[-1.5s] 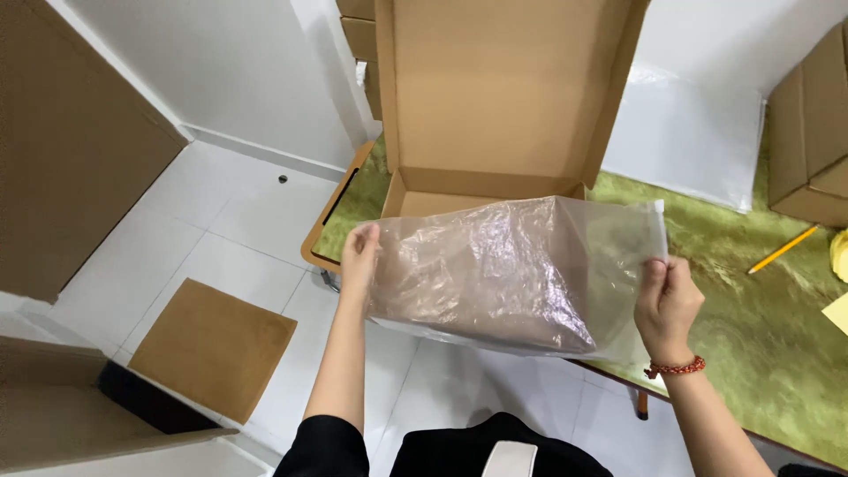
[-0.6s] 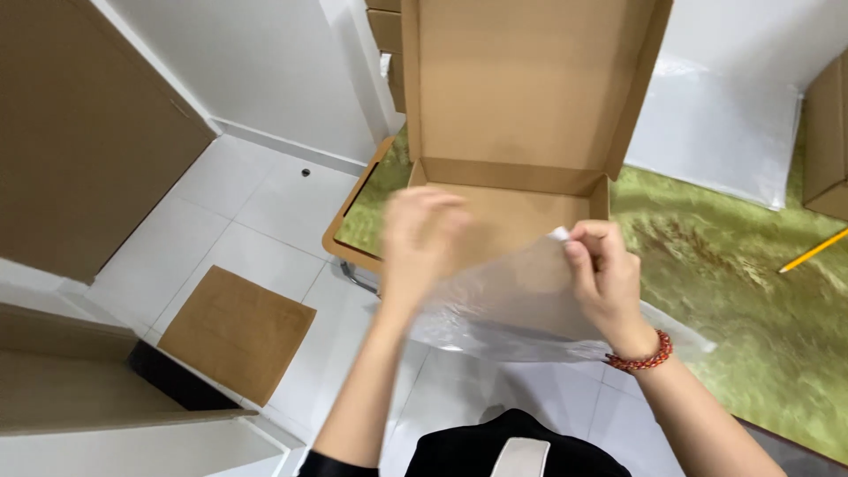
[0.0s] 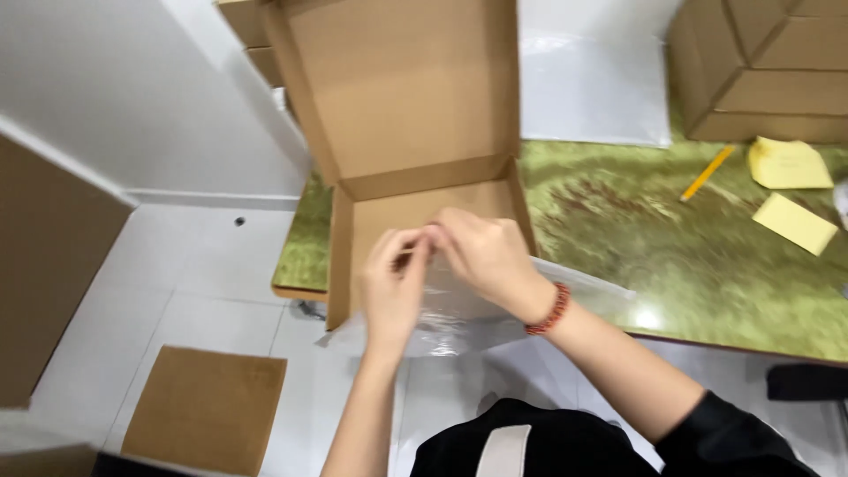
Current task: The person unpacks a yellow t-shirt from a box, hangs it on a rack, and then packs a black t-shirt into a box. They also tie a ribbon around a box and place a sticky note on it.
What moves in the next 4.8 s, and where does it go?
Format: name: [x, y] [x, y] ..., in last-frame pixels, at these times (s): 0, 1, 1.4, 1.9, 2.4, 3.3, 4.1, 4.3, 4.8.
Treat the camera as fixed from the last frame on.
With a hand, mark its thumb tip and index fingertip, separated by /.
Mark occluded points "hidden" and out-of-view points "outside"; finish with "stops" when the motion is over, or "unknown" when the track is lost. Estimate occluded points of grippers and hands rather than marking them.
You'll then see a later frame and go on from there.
clear plastic zip bag: [457, 315] [444, 309] [389, 289] [460, 273] [710, 217] [625, 6] [569, 79] stops
left hand: [427, 239]/[436, 236] [381, 249]/[386, 253] [261, 269]/[269, 276] [412, 230]/[417, 217] [531, 228]/[528, 217] [560, 16]/outside [548, 59]/[534, 43] [528, 52]/[515, 37] [520, 55]/[500, 48]
right hand: [427, 231]/[435, 236] [405, 253]/[419, 258] [533, 241]/[525, 239] [536, 225]/[529, 235] outside [728, 13]/outside [594, 93]/[590, 79] [588, 85]/[583, 69] [586, 82]/[583, 65]

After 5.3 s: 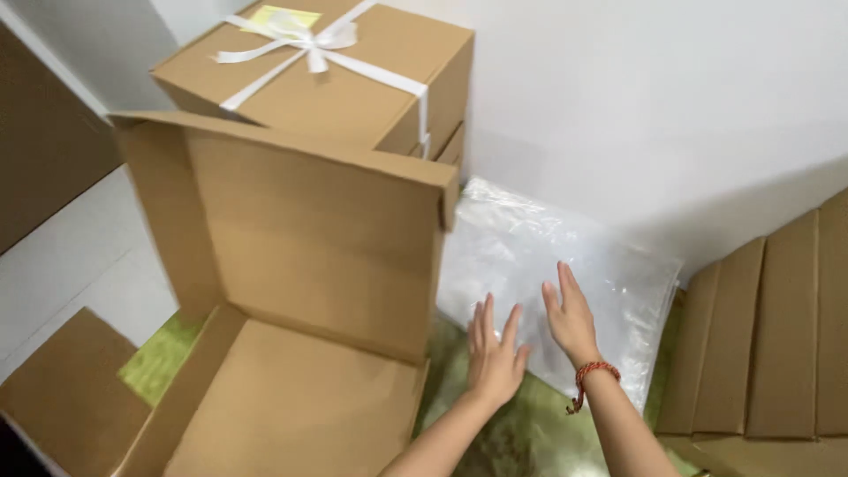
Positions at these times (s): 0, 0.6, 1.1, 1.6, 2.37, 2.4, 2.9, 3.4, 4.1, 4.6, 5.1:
brown cardboard mailer box: [305, 311] [310, 357] [279, 388] [284, 464] outside outside [326, 460] [316, 425] [320, 406] [334, 456] hidden
left hand: [525, 344]/[517, 307] [203, 425]/[202, 411] outside/[150, 458] outside outside outside outside/[44, 383] [34, 391]/[116, 323] [59, 392]/[141, 318] [109, 426]/[152, 363] outside
right hand: [545, 283]/[558, 263] [421, 195]/[414, 166] [383, 402]/[357, 393] outside outside outside [614, 465]/[577, 419] outside/[500, 376] [525, 460]/[531, 378] outside unknown

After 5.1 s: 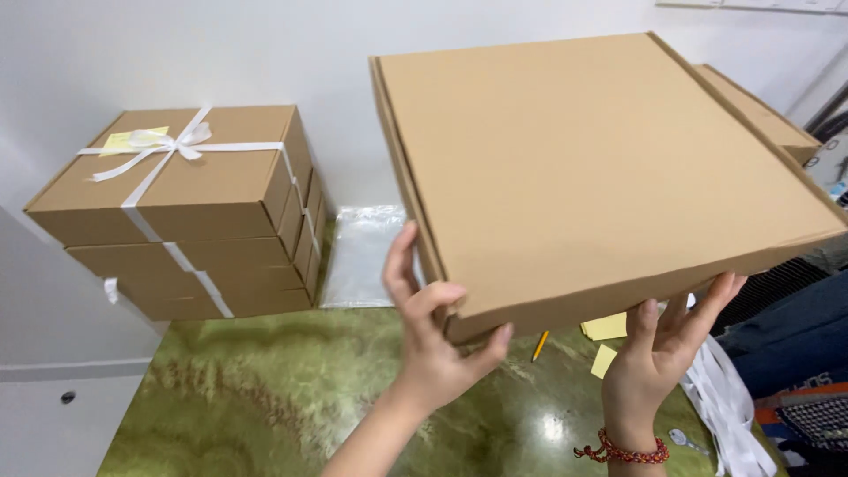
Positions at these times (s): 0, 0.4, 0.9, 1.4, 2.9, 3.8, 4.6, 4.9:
brown cardboard mailer box: [583, 186] [730, 137] [672, 71] [631, 70] hidden hidden hidden hidden
brown cardboard mailer box: [166, 172] [166, 172] [166, 172] [166, 172] [148, 199] [219, 417] [245, 411] [249, 413]
white ribbon: [176, 146] [176, 146] [176, 146] [176, 146] [119, 172] [188, 417] [207, 409] [207, 409]
left hand: [506, 327]/[461, 292] [667, 264]/[668, 202] [509, 273]/[512, 260] [334, 298]/[345, 284] outside outside outside outside
right hand: [653, 302]/[732, 279] [696, 249]/[767, 228] [637, 137]/[714, 110] [548, 184]/[607, 161] [235, 229]/[250, 230] [306, 402]/[311, 399] [170, 420]/[173, 404] [164, 384]/[159, 374]

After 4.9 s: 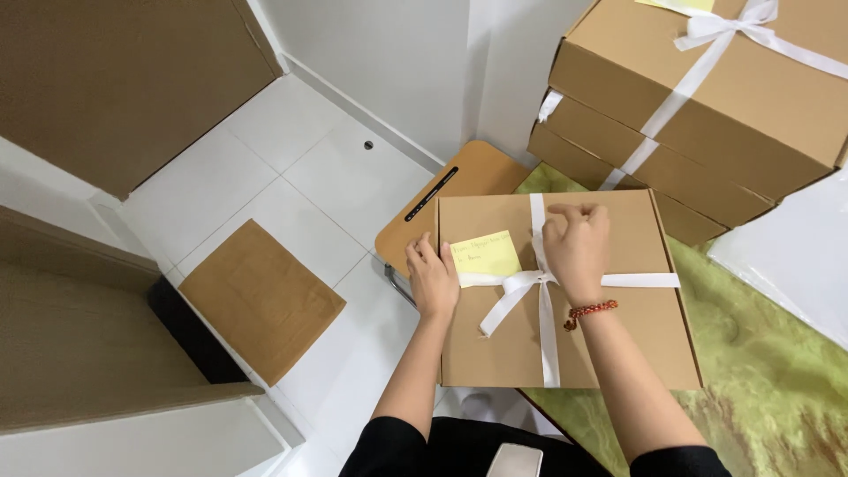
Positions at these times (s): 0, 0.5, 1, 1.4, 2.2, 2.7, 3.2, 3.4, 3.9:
brown cardboard mailer box: [563, 289] [559, 284] [563, 282] [564, 283] [552, 269] stops
yellow handwritten sticky note: [485, 257] [485, 257] [482, 255] [483, 252] outside outside outside outside outside
left hand: [444, 244]/[428, 233] [440, 240]/[430, 236] [436, 240]/[434, 237] [437, 239]/[434, 238] [754, 286]/[749, 276] outside outside outside outside
right hand: [553, 227]/[550, 213] [519, 250]/[521, 246] [520, 253]/[526, 255] [516, 253]/[519, 254] [843, 350]/[835, 344] outside outside outside outside

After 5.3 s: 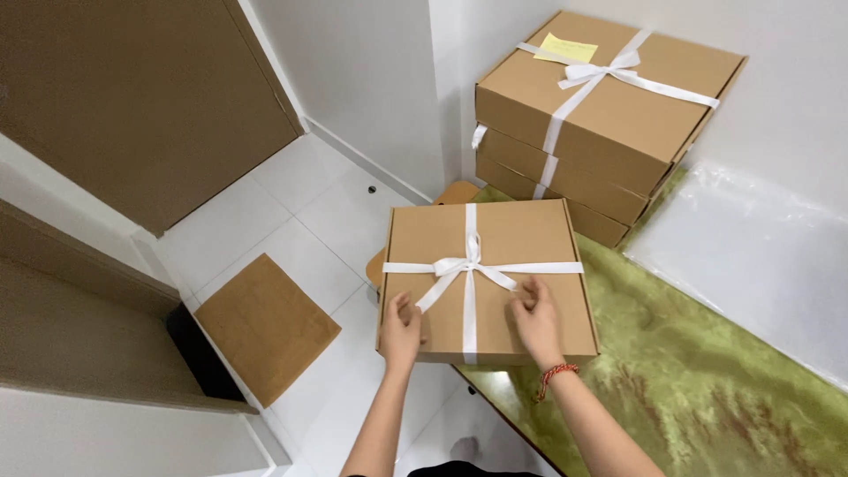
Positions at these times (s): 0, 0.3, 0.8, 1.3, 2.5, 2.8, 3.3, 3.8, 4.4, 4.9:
white ribbon: [472, 265] [472, 266] [477, 273] [479, 273] [490, 280] [490, 268] [509, 274] [496, 274] [489, 282] [488, 288]
left hand: [418, 309]/[406, 294] [439, 300]/[432, 296] [433, 304]/[432, 302] [458, 282]/[450, 283] [488, 264]/[479, 272] [488, 252]/[483, 261] [485, 241]/[497, 234] [487, 231]/[485, 229] [383, 289]/[367, 295] [382, 294]/[388, 299]
right hand: [509, 300]/[529, 276] [487, 280]/[498, 283] [502, 285]/[503, 297] [501, 293]/[502, 298] [464, 302]/[472, 304] [520, 290]/[513, 287] [699, 343]/[736, 333] [515, 320]/[528, 291] [488, 284]/[501, 275] [537, 316]/[557, 323]

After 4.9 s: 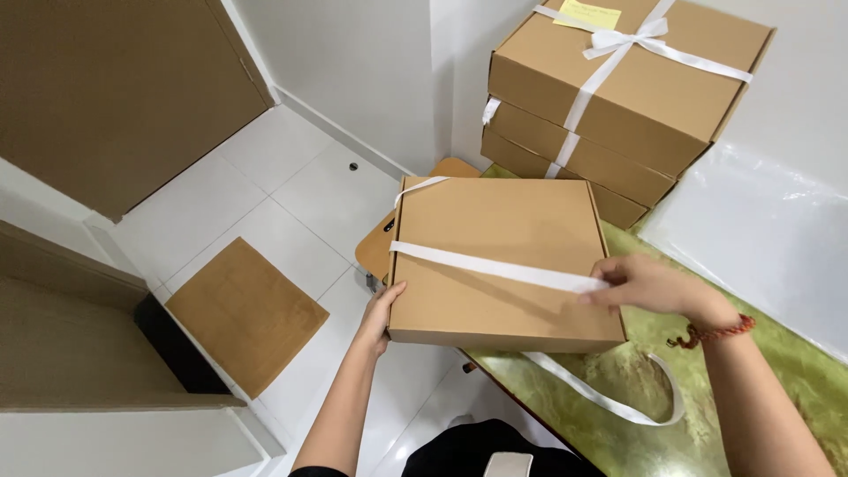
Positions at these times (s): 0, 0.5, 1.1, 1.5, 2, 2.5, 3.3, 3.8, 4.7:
brown cardboard mailer box: [504, 261] [518, 268] [630, 311] [840, 379] [811, 335] [831, 331] [676, 339] stops
white ribbon: [510, 272] [499, 349] [502, 359] [549, 347] [557, 343] [510, 292] [332, 310] [352, 305] [292, 290]
left hand: [404, 284]/[406, 288] [415, 305]/[412, 306] [490, 333]/[492, 318] [619, 359]/[606, 325] [607, 379]/[624, 355] [514, 302]/[524, 290] [301, 365]/[343, 379] [337, 277]/[355, 306] [336, 311]/[346, 278]
right hand: [582, 303]/[602, 310] [632, 351]/[614, 348] [765, 410]/[758, 411] outside outside [772, 371]/[841, 354] [418, 372]/[401, 359] [355, 300]/[342, 270] [223, 236]/[221, 255]

